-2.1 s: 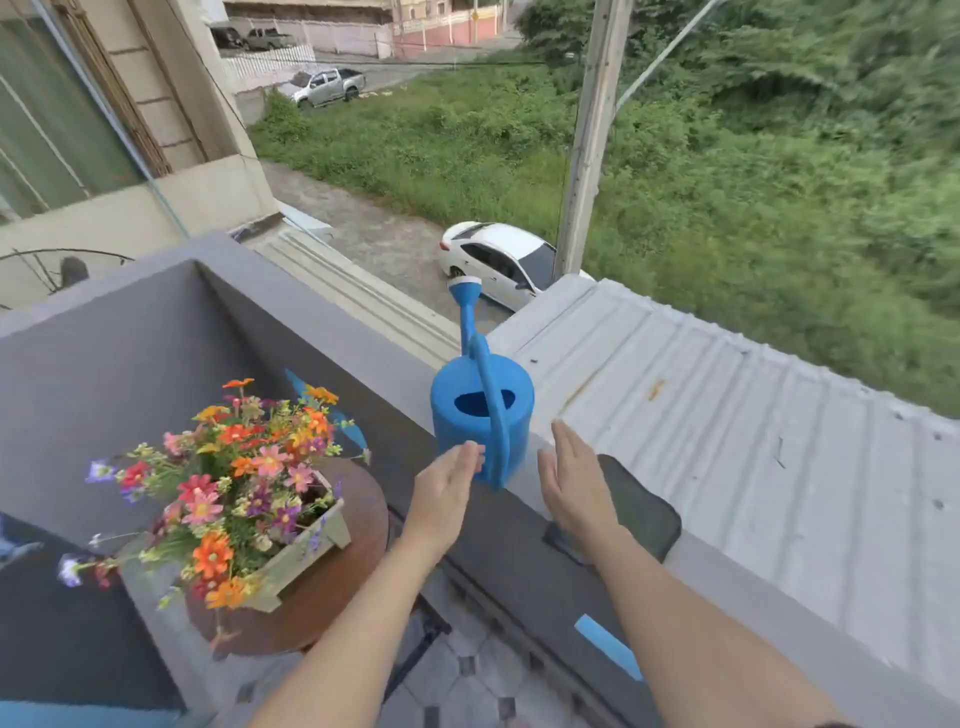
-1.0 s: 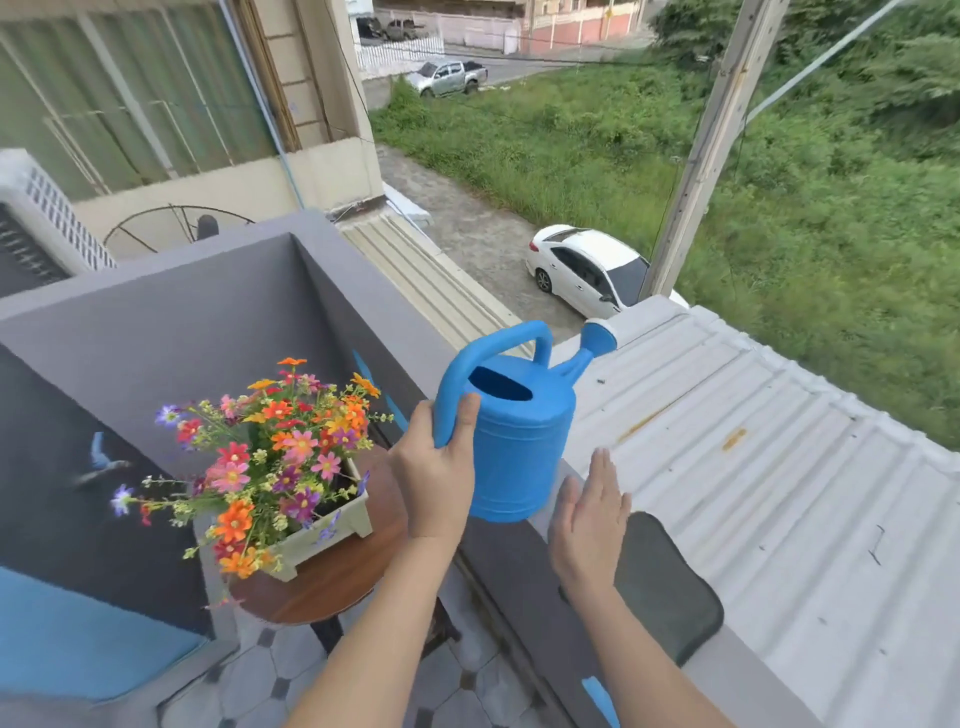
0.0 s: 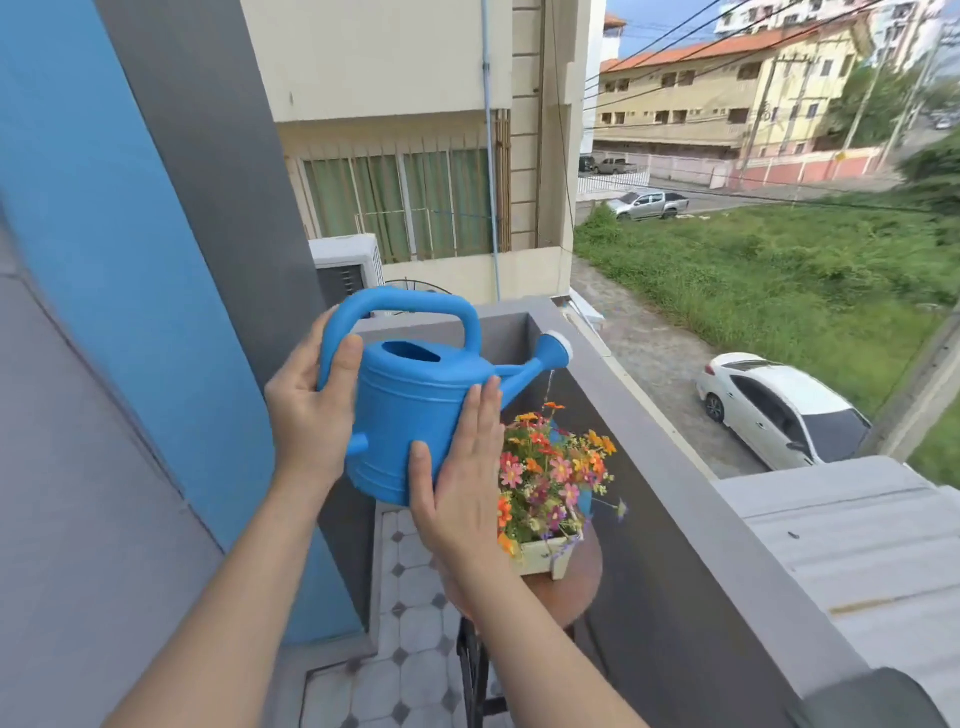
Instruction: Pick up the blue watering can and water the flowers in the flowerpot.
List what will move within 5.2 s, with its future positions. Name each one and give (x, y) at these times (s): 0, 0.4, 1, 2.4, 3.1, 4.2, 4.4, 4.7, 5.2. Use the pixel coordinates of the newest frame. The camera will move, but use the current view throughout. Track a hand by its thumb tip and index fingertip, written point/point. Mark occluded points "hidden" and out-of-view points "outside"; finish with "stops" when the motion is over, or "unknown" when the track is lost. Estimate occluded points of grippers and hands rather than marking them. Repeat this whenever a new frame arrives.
blue watering can: (414, 416) (317, 442) (313, 417) (336, 399) (349, 404) (318, 403) (340, 389) (317, 379) (338, 387)
left hand: (363, 327)/(354, 298) (279, 339)/(285, 311) (321, 299)/(338, 273) (365, 275)/(381, 252) (386, 289)/(404, 279) (376, 271)/(398, 259) (377, 257)/(391, 240) (358, 250)/(371, 239) (359, 264)/(373, 247)
right hand: (429, 435)/(485, 380) (326, 463)/(401, 412) (311, 444)/(372, 391) (336, 424)/(397, 370) (356, 428)/(412, 371) (311, 424)/(389, 369) (336, 409)/(401, 351) (328, 396)/(382, 341) (340, 403)/(396, 350)

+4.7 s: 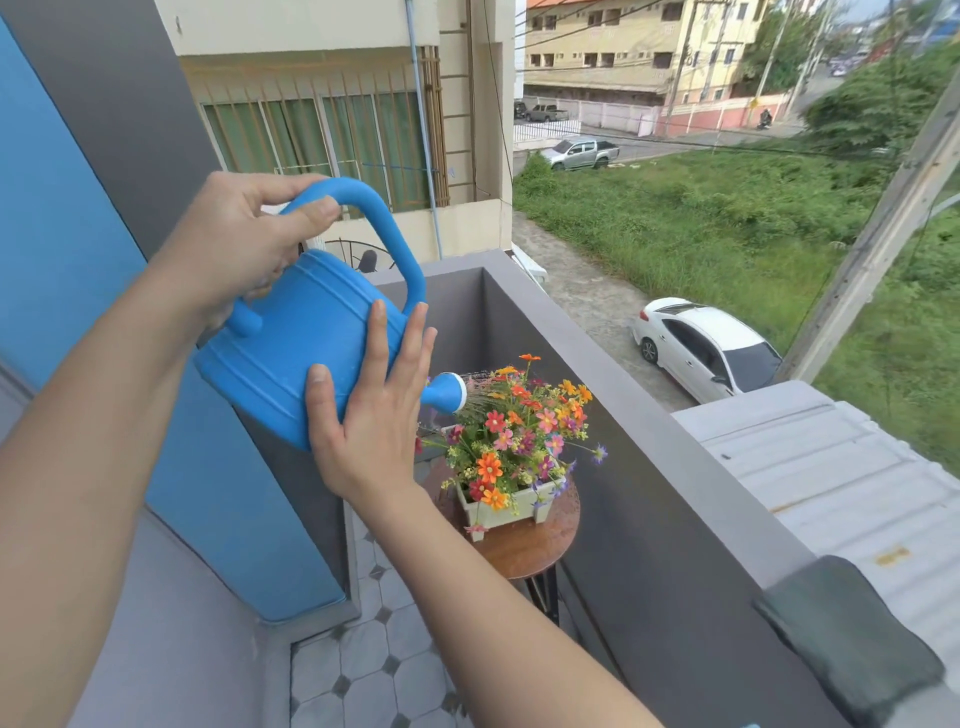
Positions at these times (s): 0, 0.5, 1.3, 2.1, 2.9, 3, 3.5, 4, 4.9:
blue watering can: (300, 345) (322, 352) (282, 353) (331, 336) (324, 332) (326, 337) (267, 351) (322, 360) (310, 367)
left hand: (335, 193)/(347, 179) (336, 210)/(346, 191) (291, 206)/(306, 186) (353, 202)/(365, 185) (356, 193)/(370, 182) (357, 198)/(371, 181) (300, 212)/(312, 197) (325, 241)/(338, 218) (329, 240)/(347, 220)
right hand: (317, 363)/(369, 298) (329, 369)/(384, 307) (289, 367)/(347, 297) (343, 349)/(400, 290) (329, 348)/(396, 288) (330, 350)/(393, 290) (275, 366)/(340, 308) (314, 373)/(375, 314) (289, 383)/(366, 318)

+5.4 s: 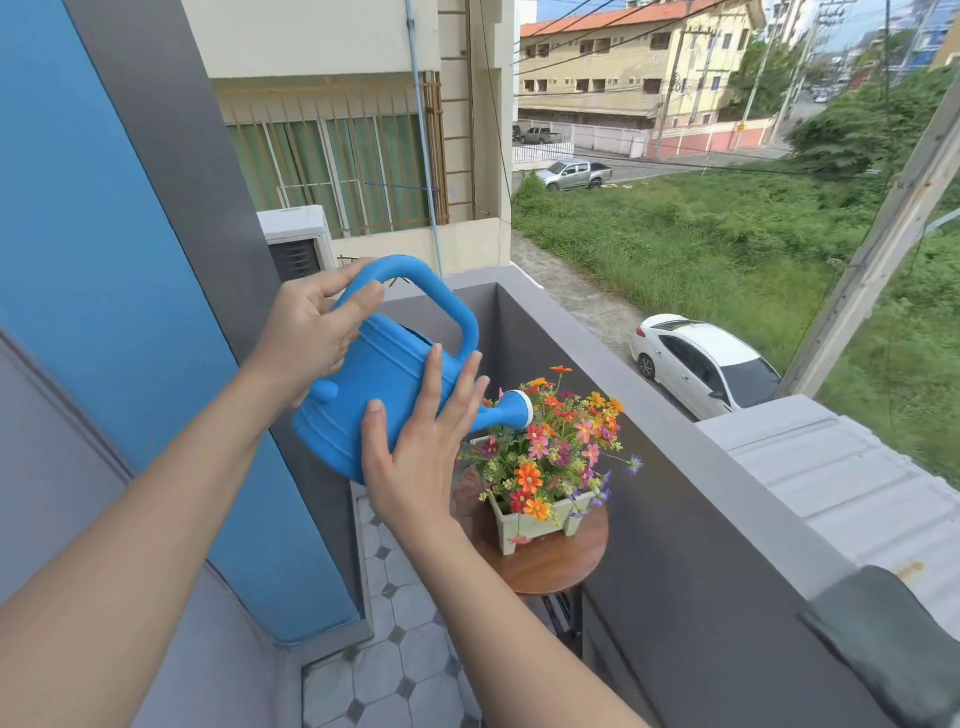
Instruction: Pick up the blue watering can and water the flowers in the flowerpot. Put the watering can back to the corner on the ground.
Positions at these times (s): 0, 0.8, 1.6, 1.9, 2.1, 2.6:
blue watering can: (377, 395) (294, 497) (350, 703) stops
left hand: (376, 280)/(385, 257) (226, 526)/(240, 567) (342, 721)/outside (348, 720)/outside (352, 726)/outside outside
right hand: (374, 402)/(431, 340) (304, 519)/(330, 460) (351, 722)/(358, 672) (362, 721)/(366, 676) stops

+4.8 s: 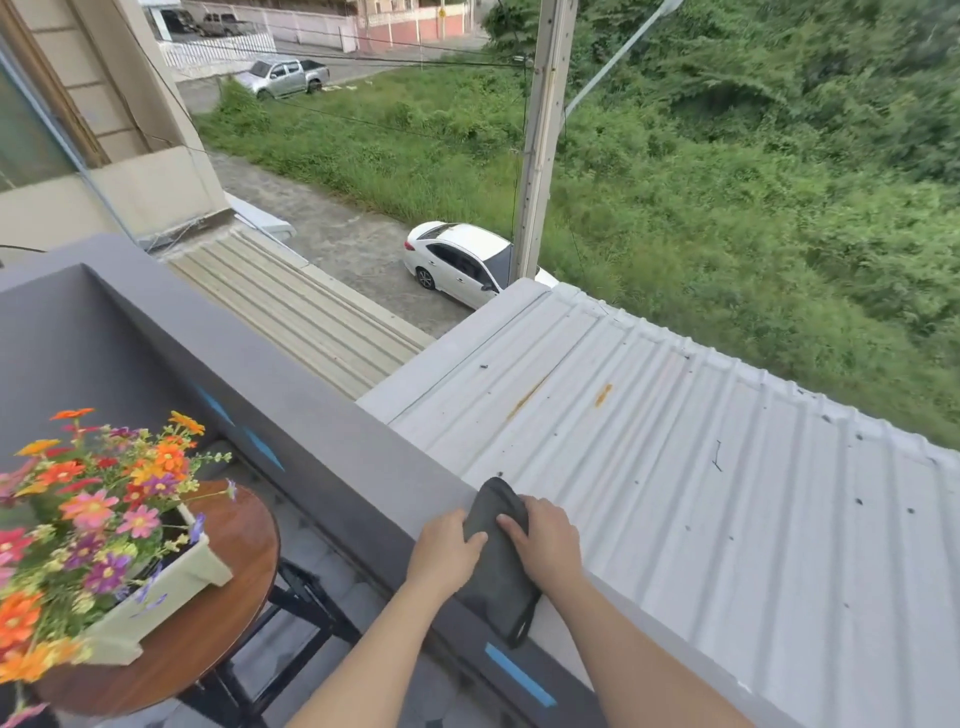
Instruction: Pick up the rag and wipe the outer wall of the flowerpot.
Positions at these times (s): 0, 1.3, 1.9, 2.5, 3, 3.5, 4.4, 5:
dark gray rag: (498, 558) (51, 705) (66, 658) outside hidden hidden hidden hidden
cream flowerpot with colorful flowers: (113, 570) (157, 539) (157, 527) outside outside outside hidden hidden
left hand: (482, 526)/(473, 524) outside/(15, 680) (119, 639)/(78, 657) outside unknown
right hand: (500, 509)/(513, 509) (186, 584)/(205, 555) (185, 583)/(202, 564) outside unknown

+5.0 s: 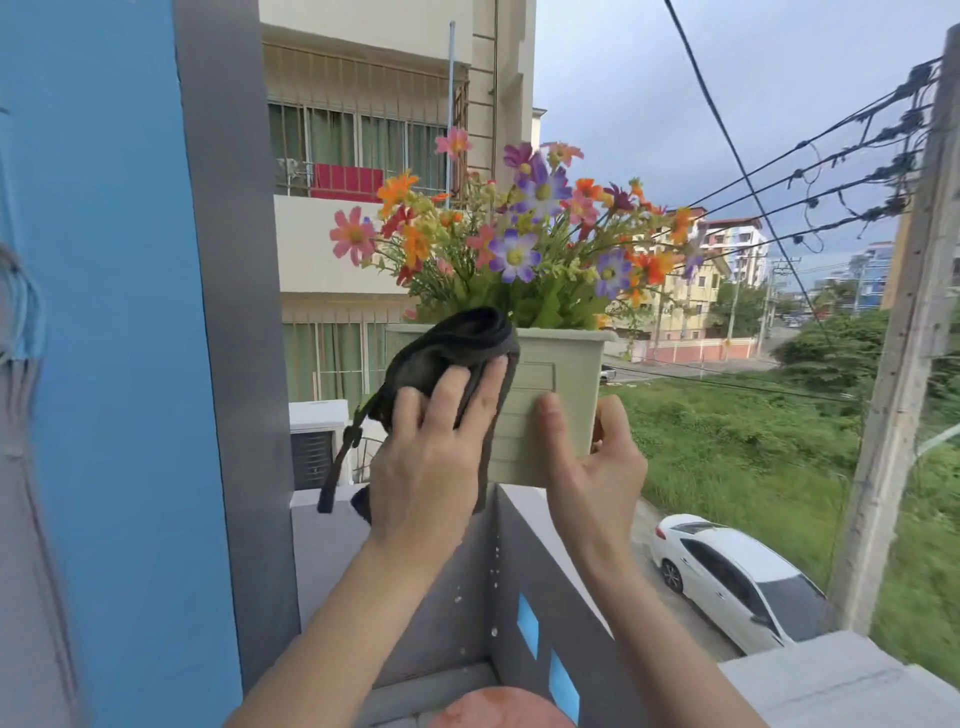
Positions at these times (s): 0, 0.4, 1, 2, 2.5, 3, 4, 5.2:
dark gray rag: (442, 383) (448, 367) (495, 326) (447, 401) (457, 426) (447, 429) (413, 516) (436, 519)
cream flowerpot with colorful flowers: (518, 348) (514, 368) (512, 378) (540, 351) (530, 379) (536, 367) (476, 429) (501, 408)
left hand: (464, 409)/(499, 359) (444, 377)/(498, 345) (485, 340)/(549, 328) (445, 382)/(440, 333) (450, 391)/(432, 353) (443, 376)/(454, 386) (399, 466)/(372, 433) (447, 497)/(398, 451)
right hand: (549, 397)/(577, 444) (555, 410)/(580, 453) (554, 399)/(571, 442) (594, 392)/(585, 404) (584, 420)/(574, 419) (599, 411)/(582, 410) (554, 452)/(557, 455) (516, 464)/(558, 415)

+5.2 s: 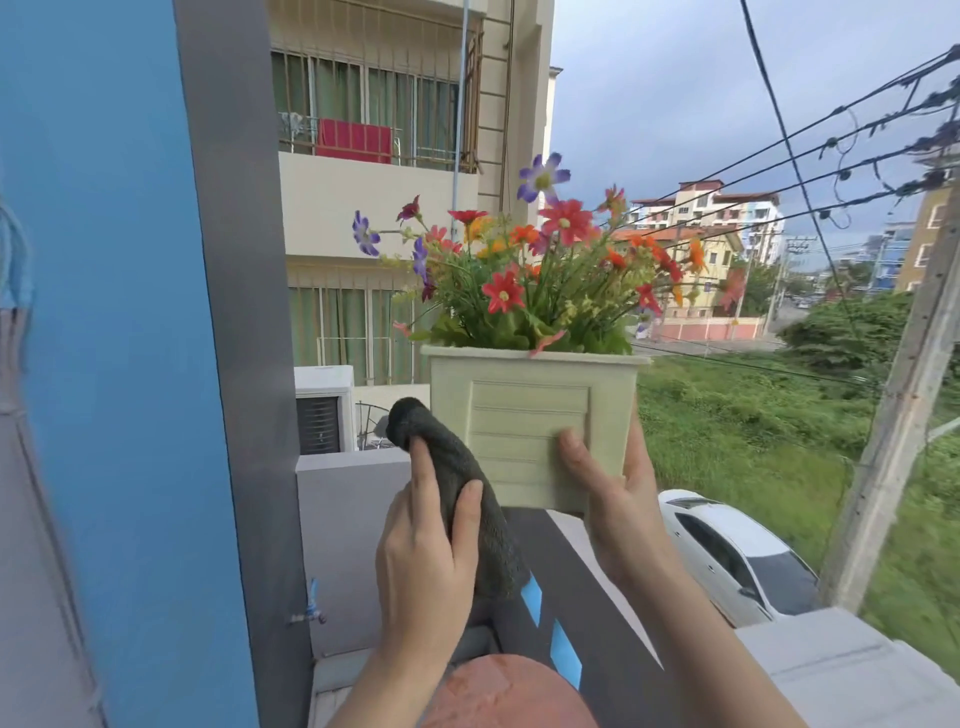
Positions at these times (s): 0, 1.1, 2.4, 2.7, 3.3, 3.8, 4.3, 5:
dark gray rag: (462, 495) (479, 379) (490, 534) (493, 487) (521, 562) (485, 501) (453, 461) (429, 499)
cream flowerpot with colorful flowers: (533, 375) (559, 385) (587, 381) (583, 375) (610, 365) (596, 385) (592, 377) (497, 368)
left hand: (476, 472)/(419, 419) (515, 361)/(520, 340) (477, 470)/(457, 420) (518, 483)/(501, 419) (525, 552)/(535, 489) (494, 441)/(472, 397) (449, 382)/(437, 344) (406, 405)/(350, 362)
right hand: (552, 438)/(592, 386) (570, 450)/(631, 385) (610, 445)/(693, 379) (609, 450)/(691, 379) (635, 441)/(682, 381) (655, 475)/(649, 423) (685, 482)/(659, 425) (609, 415)/(607, 399)

